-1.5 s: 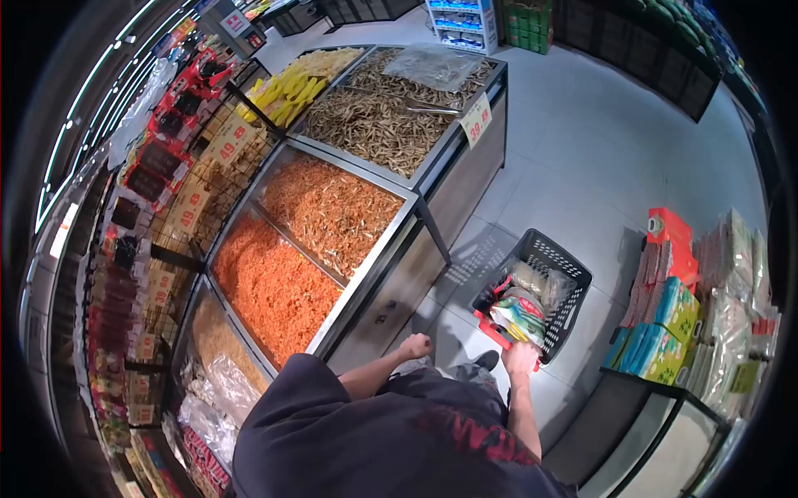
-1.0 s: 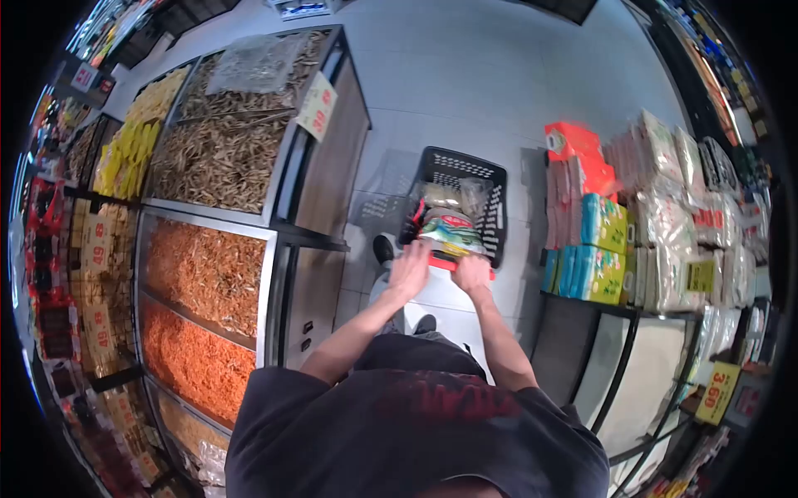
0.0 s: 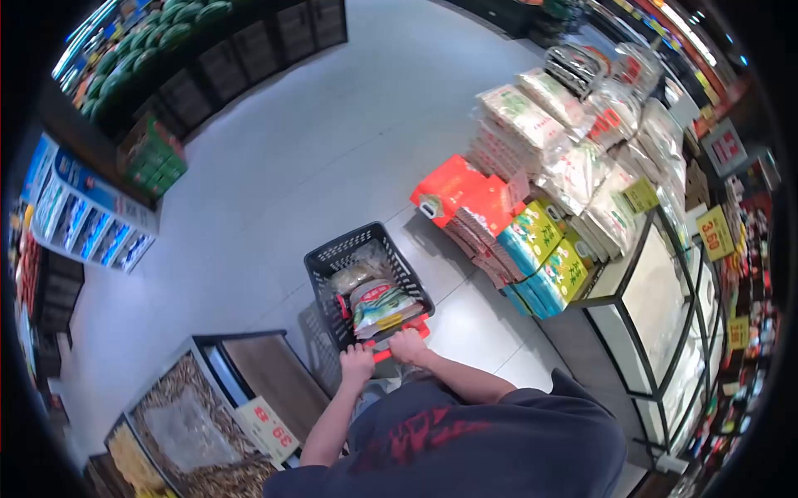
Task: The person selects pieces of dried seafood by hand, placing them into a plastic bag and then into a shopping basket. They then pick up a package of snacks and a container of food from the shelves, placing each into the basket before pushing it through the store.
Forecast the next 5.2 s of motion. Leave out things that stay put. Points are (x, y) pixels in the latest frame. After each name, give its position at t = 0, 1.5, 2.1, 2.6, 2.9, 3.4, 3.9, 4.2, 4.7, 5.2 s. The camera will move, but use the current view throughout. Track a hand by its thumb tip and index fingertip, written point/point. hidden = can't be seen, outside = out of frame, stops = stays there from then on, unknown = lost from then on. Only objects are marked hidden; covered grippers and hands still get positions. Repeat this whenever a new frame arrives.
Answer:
black shopping basket with red handle: (368, 286) (365, 75) (379, 43) (403, 31) (422, 25) (444, 18) (469, 21) (482, 12) (506, 17) (521, 17)
left hand: (369, 357)/(366, 353) outside outside outside outside outside outside outside outside outside
right hand: (396, 347)/(399, 346) (361, 102)/(366, 103) (367, 60)/(371, 60) (388, 42)/(391, 43) (402, 33)/(406, 34) (426, 23)/(430, 25) (450, 24)/(453, 26) (469, 15)/(471, 17) (493, 17)/(495, 18) (512, 18)/(514, 19)

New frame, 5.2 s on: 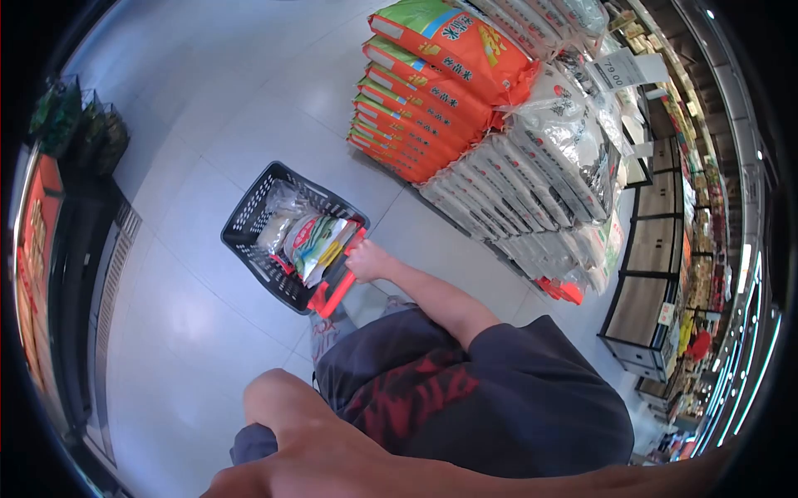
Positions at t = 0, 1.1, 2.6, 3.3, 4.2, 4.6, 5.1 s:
black shopping basket with red handle: (294, 237) (183, 160) (133, 77) (127, 57) (126, 42) stops
left hand: outside (131, 74)/(135, 75) (99, 202)/(104, 202) (94, 92)/(95, 94) (92, 67)/(92, 71) (105, 34)/(104, 36) (114, 34)/(112, 34)
right hand: (360, 275)/(361, 267) (197, 170)/(200, 168) (129, 64)/(132, 62) (125, 43)/(128, 40) (123, 29)/(124, 29) (125, 24)/(128, 22) (125, 34)/(127, 34)

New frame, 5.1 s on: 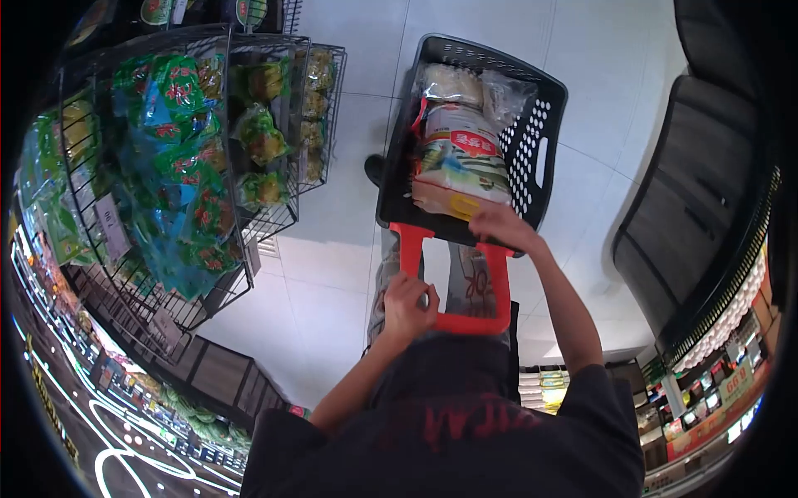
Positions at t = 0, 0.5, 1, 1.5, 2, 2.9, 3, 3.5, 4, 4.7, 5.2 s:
black shopping basket with red handle: (471, 147) (457, 140) (456, 142) (452, 185) (453, 172) (465, 184) (465, 184) (465, 184) (457, 159) (467, 147) (471, 143)
light green snack package: (95, 243) (95, 243) (95, 243) (95, 243) (114, 248) outside outside (516, 238) (518, 137) (509, 133) (505, 132)
left hand: (430, 288)/(426, 295) (429, 286)/(429, 284) (427, 291)/(425, 288) (154, 371)/(153, 372) (105, 279)/(103, 277) unknown
right hand: (474, 228)/(475, 229) (474, 167)/(477, 165) (463, 195)/(463, 179) (406, 341)/(411, 323) (447, 317)/(448, 300) unknown

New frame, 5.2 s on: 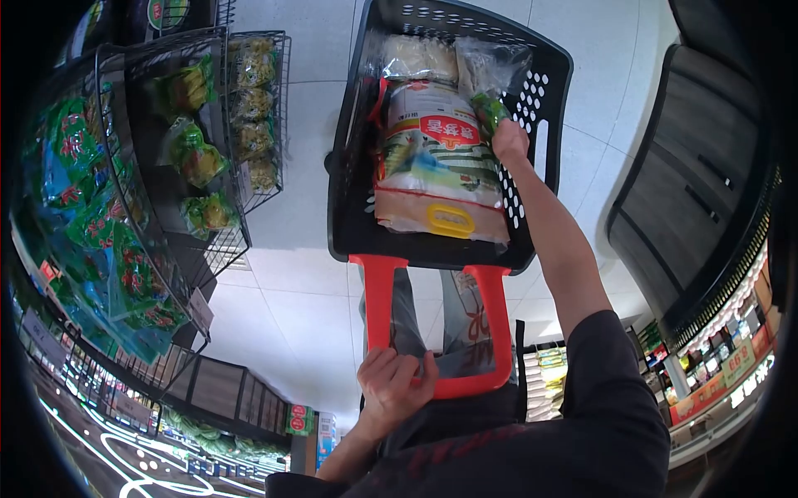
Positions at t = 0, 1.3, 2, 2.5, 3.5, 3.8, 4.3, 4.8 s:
black shopping basket with red handle: (449, 139) (464, 143) (480, 141) outside hidden hidden hidden hidden
light green snack package: (490, 113) (496, 121) outside stops
left hand: (423, 355)/(411, 378) (428, 353)/(420, 379) (451, 379)/(436, 379) (586, 278)/(559, 257) unknown
right hand: (502, 130)/(500, 132) (492, 162)/(495, 158) (455, 378)/(474, 363) (538, 278)/(558, 253) unknown

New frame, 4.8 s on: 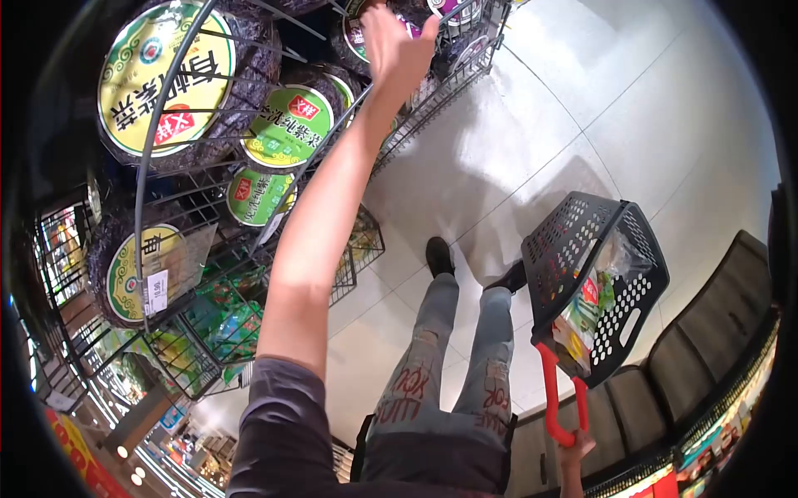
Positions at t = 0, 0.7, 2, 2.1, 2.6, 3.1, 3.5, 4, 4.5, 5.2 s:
black shopping basket with red handle: (594, 286) (605, 297) (639, 317) (644, 317) (705, 316) (752, 237) hidden hidden hidden hidden
round seaweed pack with purple label: (384, 30) (506, 24) (607, 235) (611, 239) (701, 154) stops
left hand: (435, 21)/outside (450, 59)/(474, 24) (607, 247)/(596, 247) (609, 256)/(599, 249) (659, 396)/(657, 392) (736, 299)/(730, 292) (768, 222)/(764, 217) unknown
right hand: (568, 431)/(569, 439) (567, 434)/(572, 440) (587, 437)/(587, 444) (590, 438)/(590, 445) (633, 404)/(636, 403) (716, 321)/(714, 324) (759, 252)/(758, 255) unknown

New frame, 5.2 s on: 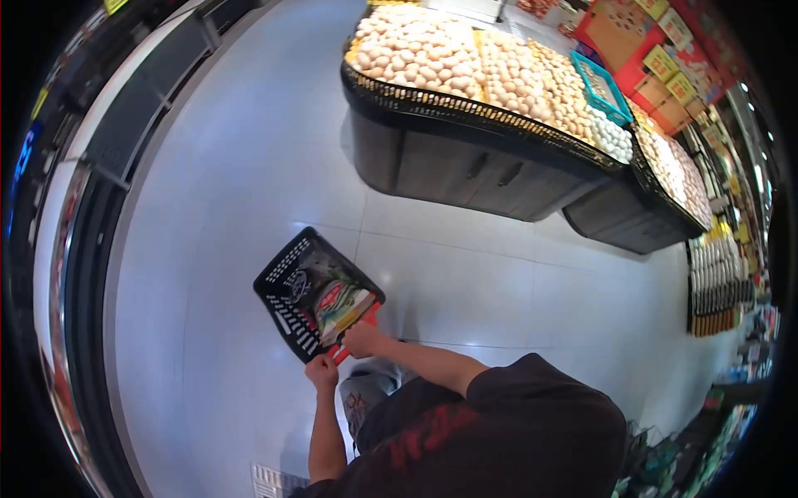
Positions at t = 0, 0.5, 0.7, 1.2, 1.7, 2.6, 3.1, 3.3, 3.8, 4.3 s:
black shopping basket with red handle: (319, 294) (218, 210) (202, 173) (210, 101) (218, 61) (258, 22) (273, 13) (280, 9) (296, 3) outside
left hand: (326, 357)/(328, 362) (217, 262)/(217, 271) (194, 214)/(193, 224) (181, 123)/(181, 127) outside outside outside outside outside outside
right hand: (355, 348)/(356, 345) (239, 263)/(245, 258) (211, 215)/(216, 211) (204, 134)/(207, 133) (212, 73)/(217, 74) (252, 28)/(255, 28) (271, 16)/(273, 16) (278, 12)/(280, 13) (293, 6)/(295, 6) (306, 1)/(308, 2)

